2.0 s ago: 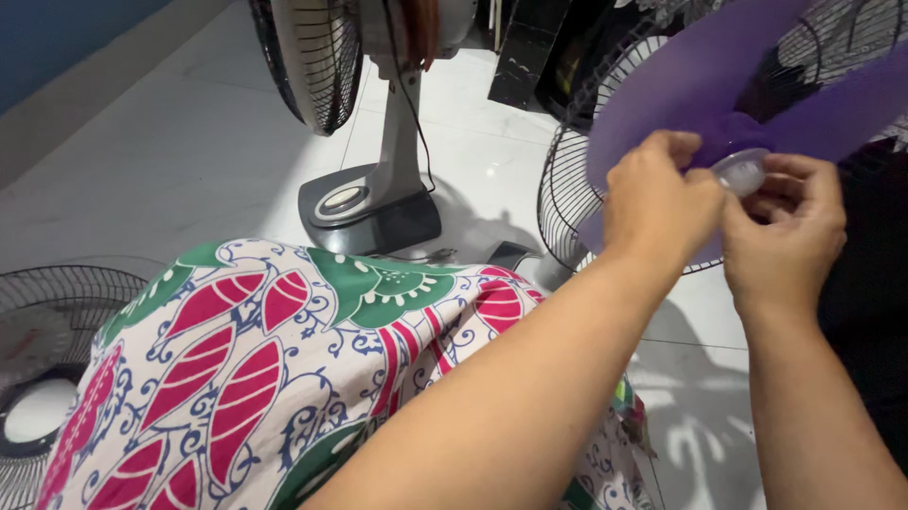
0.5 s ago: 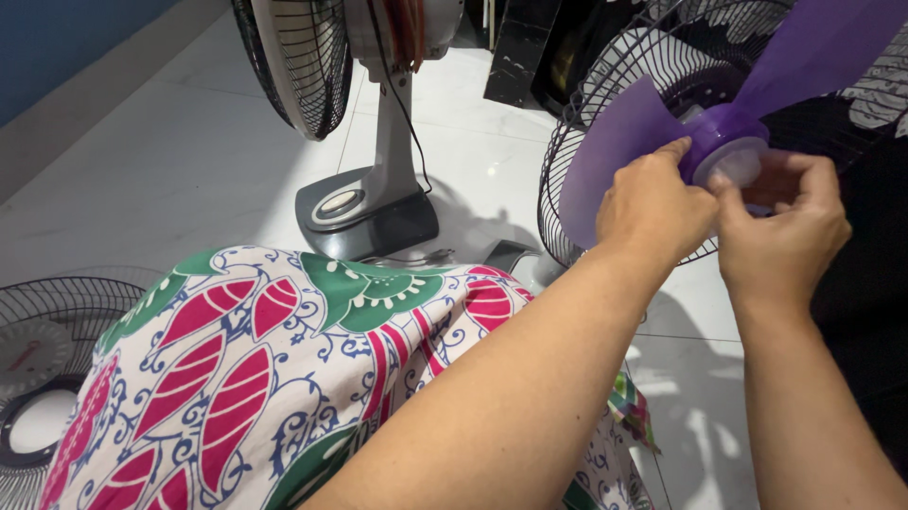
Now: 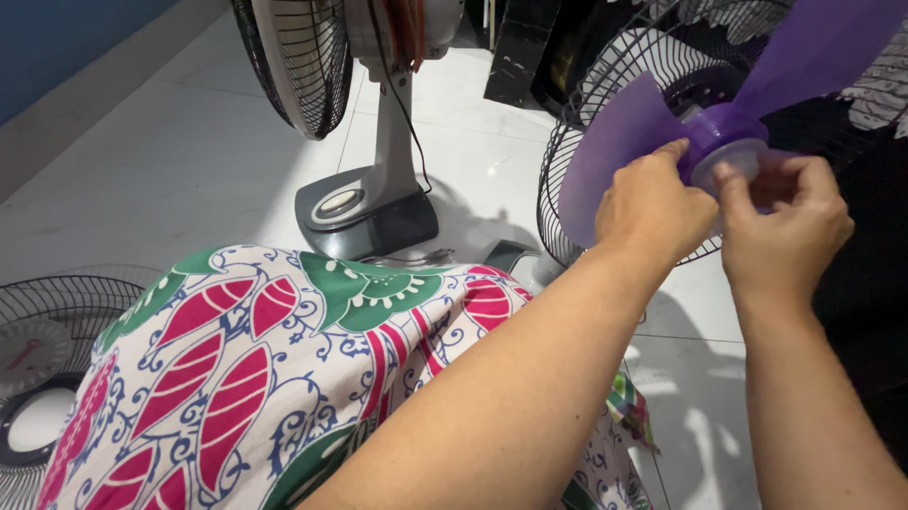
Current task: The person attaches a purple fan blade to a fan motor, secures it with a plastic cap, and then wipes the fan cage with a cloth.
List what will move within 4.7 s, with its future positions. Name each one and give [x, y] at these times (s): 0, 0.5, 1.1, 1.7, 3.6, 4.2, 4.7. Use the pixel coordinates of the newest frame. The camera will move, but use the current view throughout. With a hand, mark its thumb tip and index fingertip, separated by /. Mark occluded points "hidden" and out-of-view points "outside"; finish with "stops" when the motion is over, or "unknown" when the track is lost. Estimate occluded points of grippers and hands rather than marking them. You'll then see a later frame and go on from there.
translucent plastic blade cap: [732, 167] [728, 166] [739, 169] [825, 255] [892, 226] [876, 227] [866, 225]
left hand: [694, 192]/[680, 140] [688, 199]/[679, 140] [707, 191]/[679, 140] [802, 189]/[801, 189] [846, 212]/[868, 203] [821, 209]/[846, 203] [804, 203]/[834, 200]
right hand: [722, 168]/[756, 167] [731, 162]/[753, 170] [725, 184]/[761, 173] [864, 279]/[816, 250] outside outside outside/[907, 280]

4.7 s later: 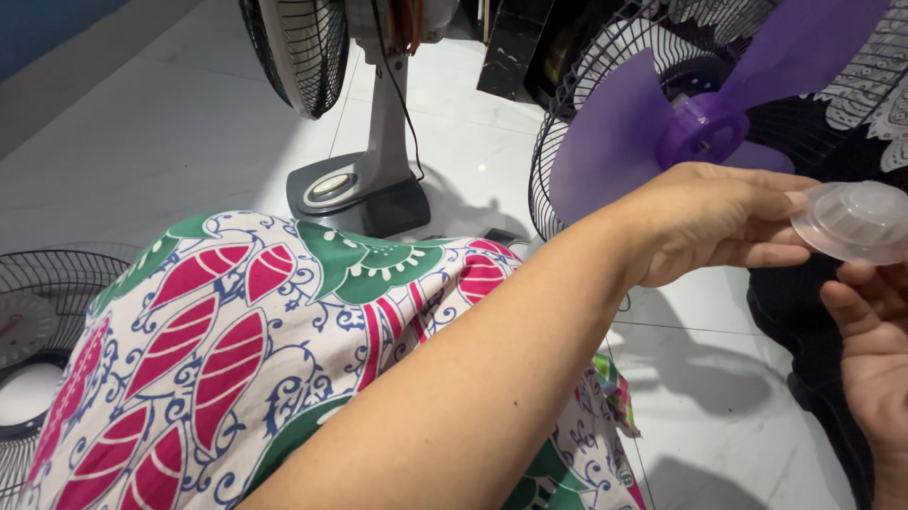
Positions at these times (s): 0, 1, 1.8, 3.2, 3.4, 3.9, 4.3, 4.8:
translucent plastic blade cap: [857, 221] [856, 220] [862, 224] [866, 240] [858, 246] [792, 199] [752, 160] [739, 151]
purple fan blade: [704, 133] [704, 133] [704, 133] [704, 133] [704, 133] [704, 133] [748, 125] [746, 127]
left hand: [799, 196]/[827, 194] [807, 212]/[823, 194] [818, 223]/[826, 207] [826, 236]/[834, 215] [820, 235]/[831, 213] [776, 184]/[766, 160] [729, 128]/[731, 87] [711, 141]/[727, 89]
right hand: outside/[893, 276] outside/[859, 264] outside/[871, 267] [888, 281]/[864, 255] [879, 288]/[888, 249] [805, 189]/[827, 176] [746, 166]/[767, 155] [729, 165]/[761, 144]

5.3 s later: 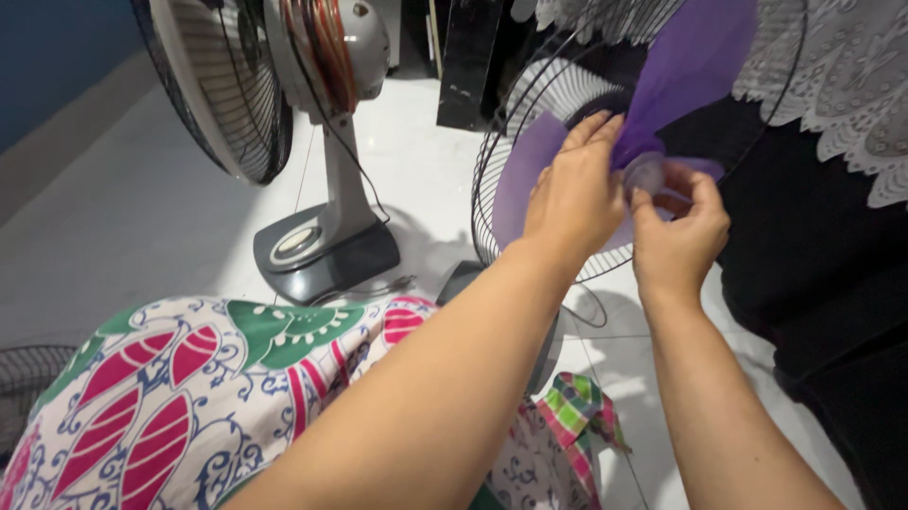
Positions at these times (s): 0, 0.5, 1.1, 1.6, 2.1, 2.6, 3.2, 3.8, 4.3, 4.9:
translucent plastic blade cap: [645, 176] [638, 175] [639, 170] [627, 167] [628, 173] [687, 189] [703, 193] [689, 204] [692, 209] [671, 180]
purple fan blade: [638, 156] [632, 155] [647, 152] [622, 149] [607, 148] [621, 150] stops
fan head with black wire rear cage: [624, 122] [624, 119] [633, 112] [616, 112] [601, 116] [599, 132] stops
left hand: [620, 171]/[620, 113] [568, 106]/[555, 28] [551, 88]/outside [555, 110]/[567, 10] [574, 118]/[583, 60] [582, 160]/[598, 143] [643, 171]/[655, 177] [650, 193]/[659, 192] [653, 200]/[662, 197] [659, 179]/[669, 185]
right hand: [639, 188]/[661, 170] [625, 186]/[658, 169] [626, 182]/[660, 165] [620, 175]/[646, 161] [621, 184]/[643, 167] [709, 210]/[691, 184] [739, 215]/[703, 193] [727, 220]/[684, 196] [722, 226]/[687, 204] [680, 206]/[718, 173]

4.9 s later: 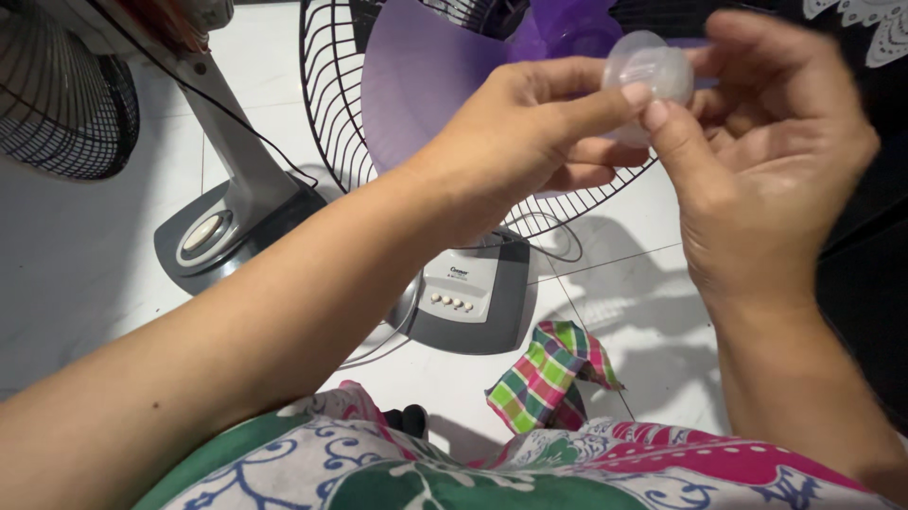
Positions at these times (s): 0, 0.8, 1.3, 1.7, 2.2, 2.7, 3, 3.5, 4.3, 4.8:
translucent plastic blade cap: [647, 82] [645, 83] [646, 80] [629, 100] [638, 108] [618, 108] [606, 109] [598, 105] [590, 105] [590, 107]
purple fan blade: [570, 40] [570, 40] [570, 40] [570, 40] [570, 40] [579, 79] [584, 80] [583, 82] [574, 87] [572, 86]
fan head with black wire rear cage: [525, 20] [525, 20] [525, 20] [525, 20] [525, 20] [552, 35] [561, 40] [555, 47] [542, 54] [542, 54]
left hand: [631, 82]/[643, 90] [612, 107]/[642, 85] [618, 94]/[629, 75] [611, 114]/[619, 96] [561, 89]/[551, 55] [536, 101]/[539, 28] [556, 108]/[530, 32] [563, 100]/[538, 34] [558, 104]/[522, 43] [561, 109]/[535, 49]
right hand: [663, 119]/[714, 58] [648, 145]/[726, 66] [660, 133]/[733, 65] [620, 129]/[667, 61] [632, 133]/[660, 84] [622, 131]/[638, 93] [600, 133]/[630, 93] [594, 139]/[617, 95] [572, 107]/[616, 104] [585, 124]/[612, 100]

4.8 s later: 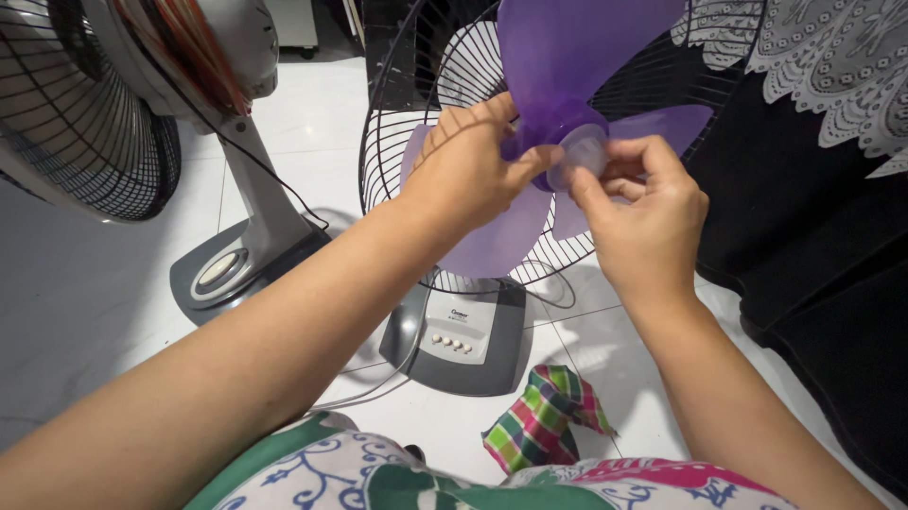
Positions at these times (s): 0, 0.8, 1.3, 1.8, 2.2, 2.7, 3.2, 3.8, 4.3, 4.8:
fan head with black wire rear cage: [542, 109] [542, 109] [542, 109] [542, 109] [542, 109] [542, 109] [542, 109] [542, 109] [542, 109] [529, 94]
left hand: [555, 156]/[533, 104] [553, 152]/[523, 118] [552, 155]/[515, 124] [555, 157]/[521, 109] [550, 154]/[522, 115] [554, 162]/[519, 114] [550, 149]/[516, 117] [543, 168]/[517, 131] [440, 99]/[429, 1] [410, 116]/[430, 24]
right hand: [575, 170]/[599, 150] [570, 189]/[599, 149] [568, 187]/[601, 150] [572, 184]/[587, 151] [568, 182]/[573, 155] [576, 176]/[597, 150] [568, 174]/[583, 140] [570, 177]/[589, 136] [539, 176]/[612, 117] [518, 154]/[603, 99]

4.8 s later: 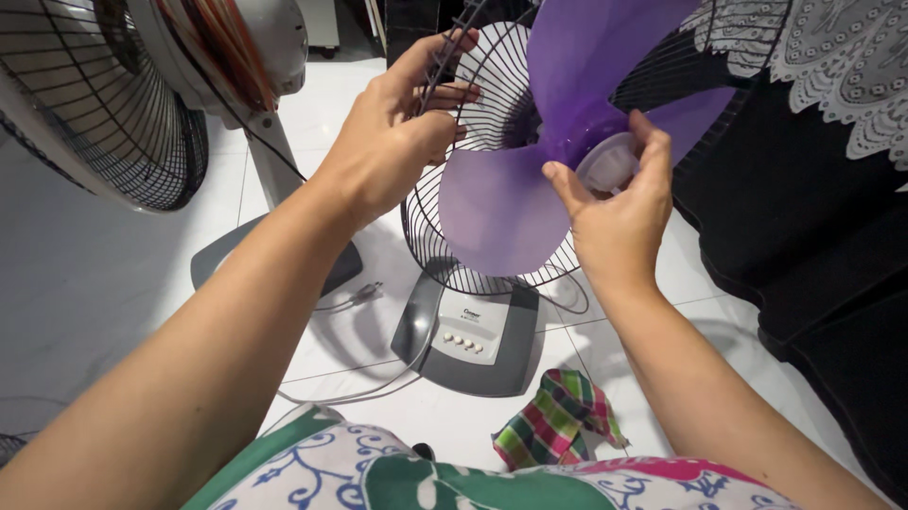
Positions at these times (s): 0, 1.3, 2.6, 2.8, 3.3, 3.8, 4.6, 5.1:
left hand: [446, 126]/[470, 37] [556, 160]/[484, 49] [559, 161]/[511, 62] [560, 159]/[515, 62] [560, 157]/[509, 59] [558, 156]/[508, 45] [556, 150]/[498, 33] [558, 157]/[514, 56]
right hand: [545, 168]/[633, 119] [583, 188]/[602, 151] [599, 193]/[603, 141] [587, 188]/[616, 140] [579, 179]/[636, 155] [598, 144]/[616, 176] [596, 145]/[618, 165] [587, 158]/[618, 162]

